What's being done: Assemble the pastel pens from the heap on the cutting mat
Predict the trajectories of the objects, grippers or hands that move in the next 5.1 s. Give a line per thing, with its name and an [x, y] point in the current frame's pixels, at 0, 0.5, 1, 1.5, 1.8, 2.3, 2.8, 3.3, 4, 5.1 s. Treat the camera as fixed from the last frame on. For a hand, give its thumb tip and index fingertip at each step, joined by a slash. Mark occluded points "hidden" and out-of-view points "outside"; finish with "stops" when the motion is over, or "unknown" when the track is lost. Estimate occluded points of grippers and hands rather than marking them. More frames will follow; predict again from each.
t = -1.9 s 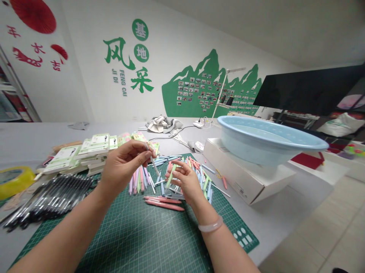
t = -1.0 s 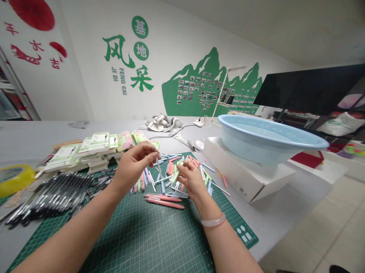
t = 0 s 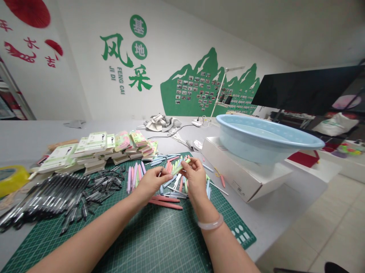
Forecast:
light green pen barrel: [180, 168] [172, 172] [170, 172] [164, 170] [163, 169] [163, 169] [165, 168] [166, 166] [172, 166] [163, 172]
thin white pen refill: [168, 180] [163, 178] [158, 175] [150, 179] [150, 179] [149, 179] [149, 179] [149, 179] [149, 188] [152, 160]
left hand: [173, 175]/[168, 179] [169, 170]/[171, 169] [160, 165]/[162, 166] [155, 162]/[156, 163] [155, 162]/[156, 163] [156, 162]/[156, 164] [158, 163]/[156, 166] [158, 163]/[158, 165] [165, 168]/[165, 174] [145, 144]/[151, 153]
right hand: [184, 162]/[188, 160] [175, 169]/[176, 169] [177, 169]/[174, 168] [173, 177]/[168, 169] [172, 176]/[167, 168] [171, 173]/[167, 167] [173, 170]/[169, 166] [176, 166]/[171, 163] [177, 164]/[175, 160] [164, 174]/[163, 171]

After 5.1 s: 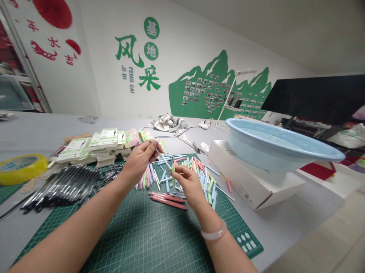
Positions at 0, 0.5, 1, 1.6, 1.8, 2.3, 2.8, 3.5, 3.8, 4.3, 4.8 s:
light green pen barrel: [173, 171] [170, 175] [174, 177] [189, 170] [203, 167] [202, 169] [201, 168] [185, 176] [185, 175] stops
thin white pen refill: [164, 159] [171, 165] [171, 165] [188, 153] [204, 149] [202, 150] [201, 150] [182, 157] [182, 157] [182, 157] hidden
light green tapered pen half: hidden hidden hidden hidden hidden hidden hidden [174, 140] [177, 141] [178, 141] [181, 154]
left hand: [159, 142]/[163, 152] [175, 160]/[180, 166] [174, 158]/[178, 163] [172, 158]/[173, 161] [171, 166]/[171, 168] [181, 167]/[180, 165] [183, 168]/[181, 168] [176, 141]/[174, 141] [180, 141]/[178, 141] [181, 143]/[180, 141] [184, 157]/[182, 154]
right hand: [174, 174]/[172, 170] [171, 176]/[169, 174] [175, 172]/[170, 171] [191, 164]/[186, 162] [205, 159]/[201, 157] [202, 159]/[199, 157] [202, 160]/[198, 157] [186, 166]/[181, 165] stops

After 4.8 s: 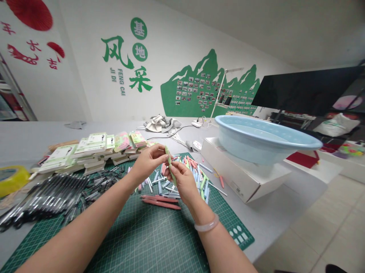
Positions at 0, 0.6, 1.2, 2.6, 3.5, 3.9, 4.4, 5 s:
light green pen barrel: [172, 173] [169, 177] [164, 174] [165, 176] [164, 183] stops
light green tapered pen half: [168, 154] [165, 160] [160, 158] [162, 159] [160, 161] stops
left hand: [170, 157]/[169, 155] [166, 163]/[167, 160] [164, 162]/[166, 159] [164, 162]/[168, 160] [161, 161]/[165, 159] [161, 162]/[165, 162] [164, 162]/[167, 163] [161, 160]/[165, 161]
right hand: [172, 167]/[168, 165] [166, 172]/[166, 172] [167, 169]/[160, 174] [166, 170]/[162, 172] [165, 171]/[159, 175] [164, 172]/[158, 178] [164, 172]/[160, 175] [162, 173]/[161, 175]

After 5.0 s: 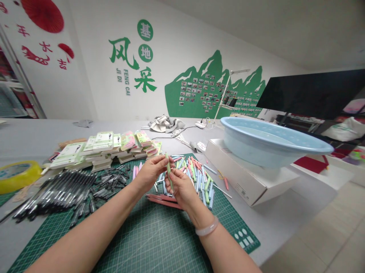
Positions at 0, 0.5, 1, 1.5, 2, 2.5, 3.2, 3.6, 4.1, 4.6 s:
light green pen barrel: [171, 180] [170, 179] [173, 182] [165, 175] [165, 173] [163, 175] [166, 170] [166, 171] [169, 176] [167, 175]
light green tapered pen half: [168, 162] [167, 160] [167, 162] [160, 161] [160, 161] [159, 161] [161, 153] [161, 158] [164, 156] [163, 160]
left hand: [169, 160]/[172, 161] [170, 161]/[170, 160] [167, 158]/[169, 158] [160, 154]/[161, 155] [160, 155]/[160, 155] [159, 153]/[160, 153] [166, 156]/[168, 158] [164, 154]/[166, 156] [164, 154]/[167, 152] [163, 154]/[162, 155]
right hand: [169, 173]/[168, 175] [170, 172]/[168, 172] [173, 169]/[166, 171] [167, 180]/[162, 170] [165, 182]/[162, 172] [164, 186]/[161, 173] [166, 175]/[166, 174] stops

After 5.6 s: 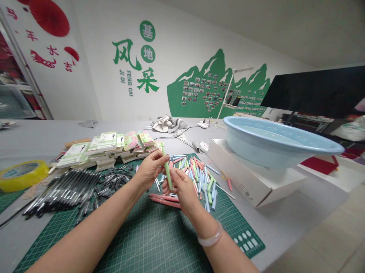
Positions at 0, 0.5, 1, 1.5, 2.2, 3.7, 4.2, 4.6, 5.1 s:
light green tapered pen half: [164, 159] [164, 157] [165, 160] [167, 166] [166, 167] [166, 161] [165, 151] [159, 145] [155, 146]
left hand: [170, 157]/[165, 160] [172, 159]/[163, 164] [168, 157]/[164, 160] [168, 157]/[169, 163] [169, 160]/[163, 166] [171, 161]/[170, 164] [172, 160]/[171, 158] [167, 154]/[166, 153] [162, 154]/[163, 153]
right hand: [171, 173]/[167, 176] [168, 177]/[171, 176] [169, 177]/[171, 177] [168, 177]/[170, 177] [170, 174]/[167, 178] [169, 178]/[167, 175] [172, 175]/[168, 171] [170, 179]/[167, 174] [174, 177]/[174, 171]

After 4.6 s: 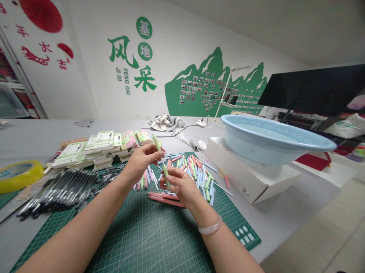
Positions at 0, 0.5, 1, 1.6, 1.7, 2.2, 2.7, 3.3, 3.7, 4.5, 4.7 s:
light green pen barrel: [167, 178] [171, 176] [175, 174] [173, 175] [171, 176] [169, 173] [164, 171] [168, 169] [169, 166] [169, 160] [168, 159]
thin white pen refill: [163, 162] [158, 161] [129, 225] [138, 212] stops
light green tapered pen half: [157, 143] [153, 144] [147, 202] [155, 195] stops
left hand: [164, 153]/[164, 151] [160, 153]/[161, 152] [140, 216]/[138, 214] [163, 185]/[164, 175] [168, 181]/[171, 173] [163, 173]/[164, 171] [156, 170]/[156, 166] [163, 163]/[167, 161] [164, 158]/[168, 156] [165, 153]/[168, 150] [165, 152]/[166, 149]
right hand: [168, 177]/[166, 172] [172, 175]/[172, 169] [176, 172]/[180, 161] [175, 173]/[179, 173] [174, 174]/[177, 174] [177, 172]/[176, 170] [174, 177]/[173, 171] [172, 176]/[171, 170] [174, 174]/[173, 168] stops

